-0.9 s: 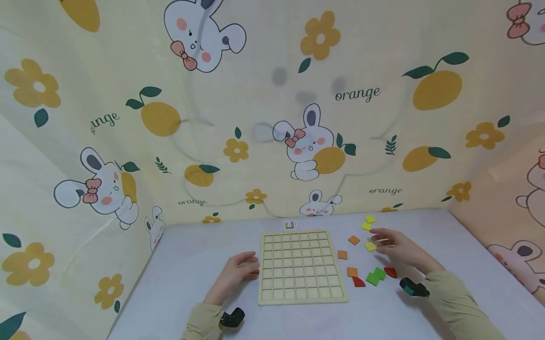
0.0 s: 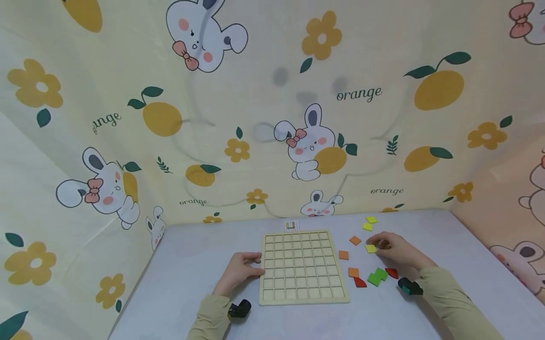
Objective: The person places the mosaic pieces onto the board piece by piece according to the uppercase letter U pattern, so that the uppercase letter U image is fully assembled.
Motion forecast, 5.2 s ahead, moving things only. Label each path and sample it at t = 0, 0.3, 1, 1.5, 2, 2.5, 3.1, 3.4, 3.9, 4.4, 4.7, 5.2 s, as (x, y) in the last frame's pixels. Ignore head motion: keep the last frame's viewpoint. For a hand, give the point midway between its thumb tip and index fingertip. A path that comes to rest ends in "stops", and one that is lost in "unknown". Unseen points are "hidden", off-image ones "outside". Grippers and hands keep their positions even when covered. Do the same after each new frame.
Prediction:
yellow square mosaic tile: (371, 248) (370, 248) (314, 232) (286, 242) (280, 247) stops
right hand: (375, 248) (375, 248) (320, 233) (290, 241) (286, 246) (285, 245) (284, 244) (290, 240) (326, 226) (364, 222) (371, 226) (372, 227)

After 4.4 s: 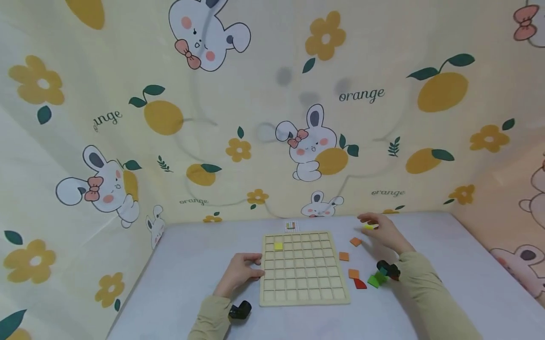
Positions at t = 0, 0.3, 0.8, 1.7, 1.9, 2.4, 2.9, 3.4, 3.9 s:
yellow square mosaic tile: (369, 227) (368, 228) (367, 228) (364, 231) (365, 234) (366, 235) (346, 229) (310, 231) (285, 246)
right hand: (365, 223) (371, 228) (373, 228) (368, 233) (370, 234) (369, 235) (350, 229) (313, 231) (290, 243)

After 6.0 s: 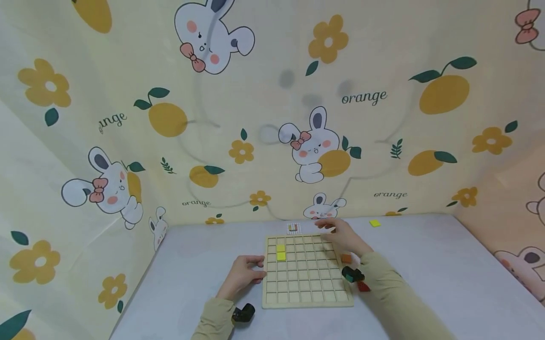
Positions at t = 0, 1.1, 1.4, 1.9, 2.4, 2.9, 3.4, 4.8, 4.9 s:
yellow square mosaic tile: (375, 223) (375, 223) (375, 224) (373, 231) (375, 238) (374, 239) (364, 228) (286, 262) (284, 264)
right hand: (324, 229) (379, 224) (378, 225) (377, 231) (379, 238) (379, 239) (368, 229) (292, 261) (290, 263)

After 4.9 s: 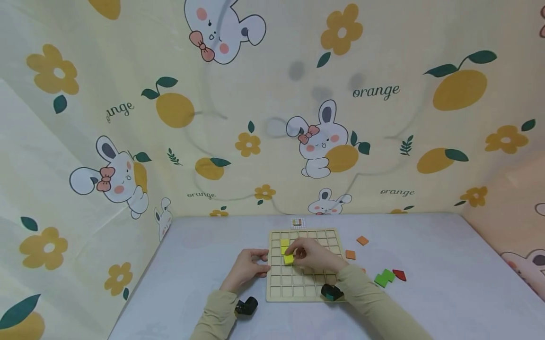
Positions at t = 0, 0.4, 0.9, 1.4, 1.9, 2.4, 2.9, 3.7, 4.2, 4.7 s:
red quarter-circle mosaic tile: (399, 275) (399, 275) (399, 275) (399, 275) (399, 275) (399, 275) (399, 275) (399, 275) (399, 274) (387, 258)
right hand: (294, 258) (292, 260) (292, 258) (291, 258) (296, 252) (317, 246) (355, 251) (404, 270) (402, 273) (391, 259)

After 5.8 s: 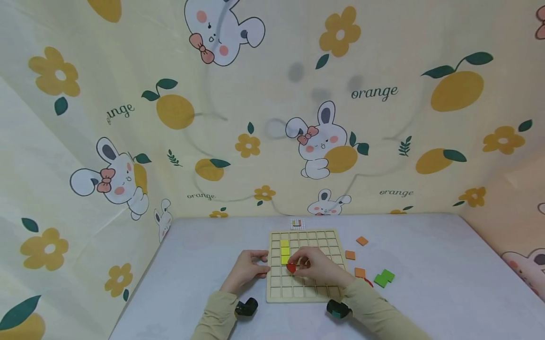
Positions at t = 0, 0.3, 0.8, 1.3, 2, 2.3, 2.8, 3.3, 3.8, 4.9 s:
right hand: (296, 268) (293, 270) (292, 269) (293, 268) (293, 269) (292, 268) (302, 267) (349, 259) (389, 267) (391, 275)

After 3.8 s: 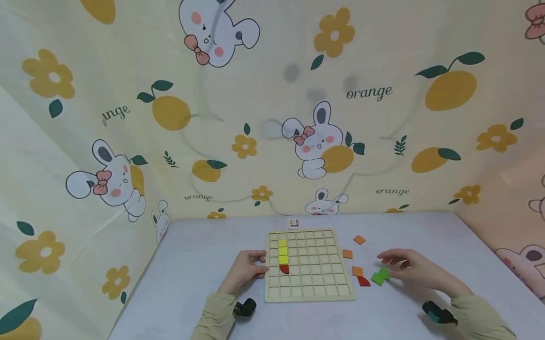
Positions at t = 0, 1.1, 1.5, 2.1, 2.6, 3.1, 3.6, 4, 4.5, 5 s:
green square mosaic tile: (384, 273) (384, 273) (382, 271) (362, 252) (323, 248) (301, 260) (295, 269) stops
right hand: (386, 265) (388, 273) (388, 271) (368, 252) (329, 249) (307, 261) (301, 269) stops

